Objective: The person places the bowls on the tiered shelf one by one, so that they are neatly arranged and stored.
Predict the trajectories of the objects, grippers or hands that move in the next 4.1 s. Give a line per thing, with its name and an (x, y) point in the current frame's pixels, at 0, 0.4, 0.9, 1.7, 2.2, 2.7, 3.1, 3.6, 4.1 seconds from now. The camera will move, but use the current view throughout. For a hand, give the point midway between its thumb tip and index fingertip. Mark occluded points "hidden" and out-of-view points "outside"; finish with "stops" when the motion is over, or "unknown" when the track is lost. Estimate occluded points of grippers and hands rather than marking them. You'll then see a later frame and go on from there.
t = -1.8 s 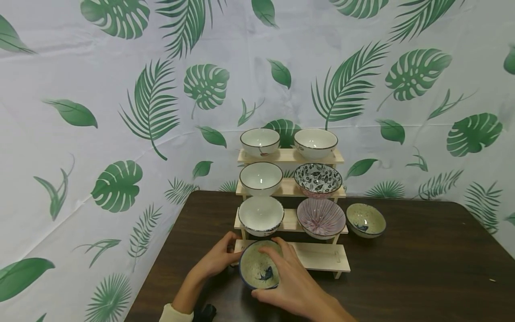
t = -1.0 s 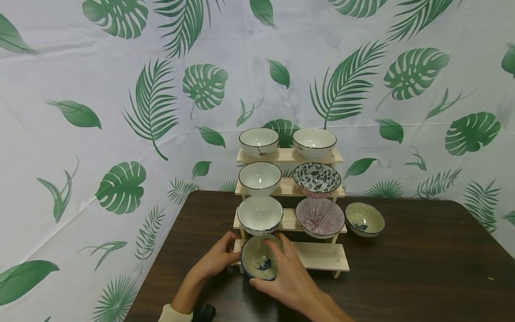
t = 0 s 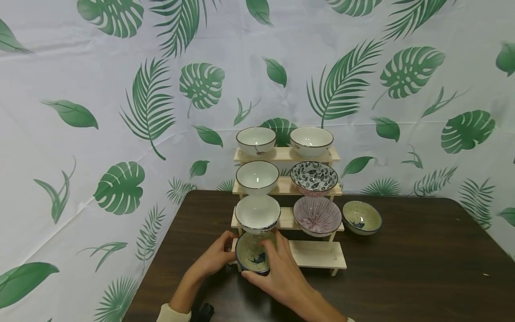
right hand: (253, 259) (252, 260) (259, 260) (270, 246) (282, 240) (299, 228) (313, 218) (331, 207) (345, 200)

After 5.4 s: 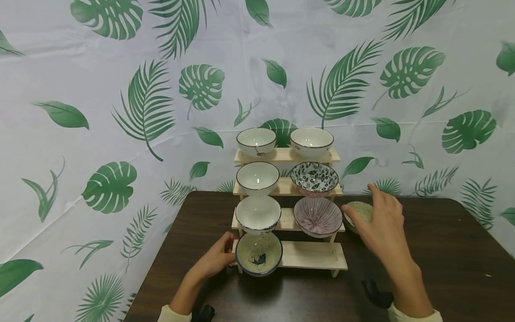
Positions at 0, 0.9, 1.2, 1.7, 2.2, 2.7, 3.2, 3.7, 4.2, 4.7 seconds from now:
right hand: (360, 195) (364, 195) (365, 197) (364, 201) (362, 206) (358, 210) (360, 213) (362, 214) (362, 213) (368, 206)

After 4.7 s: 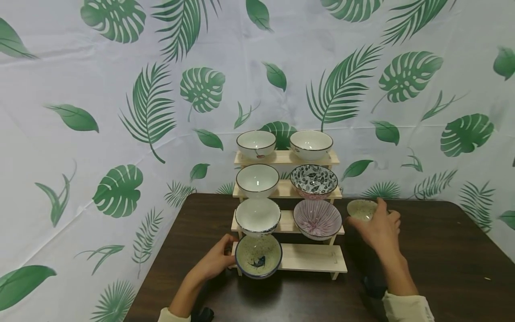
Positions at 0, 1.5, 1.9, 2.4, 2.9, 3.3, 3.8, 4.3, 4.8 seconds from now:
beige bowl with blue bird: (365, 216) (369, 203) (370, 201) (371, 201) (373, 202) (373, 203) (374, 206) (365, 214) (355, 220)
right hand: (367, 208) (372, 194) (372, 194) (374, 193) (374, 195) (374, 196) (376, 199) (365, 203) (354, 210)

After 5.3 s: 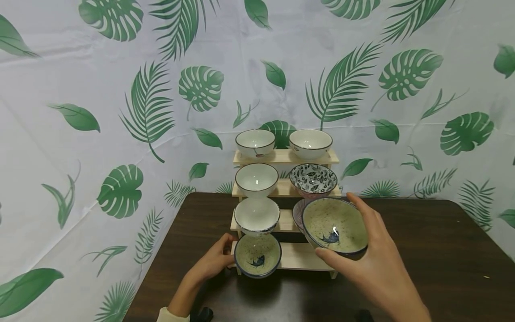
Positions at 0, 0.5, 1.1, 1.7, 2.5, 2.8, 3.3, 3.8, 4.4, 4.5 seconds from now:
beige bowl with blue bird: (336, 227) (329, 232) (326, 235) (313, 243) (301, 257) (302, 259) (305, 262) stops
right hand: (334, 217) (327, 220) (323, 224) (311, 235) (296, 249) (297, 251) (301, 252) (301, 257) stops

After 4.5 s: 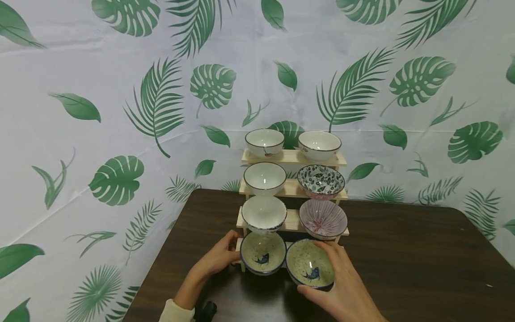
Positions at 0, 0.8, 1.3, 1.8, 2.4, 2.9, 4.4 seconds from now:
beige bowl with blue bird: (311, 264) (313, 262) (315, 261) (315, 258) stops
right hand: (307, 260) (307, 260) (309, 259) (312, 257) (312, 257) (315, 262) (318, 266)

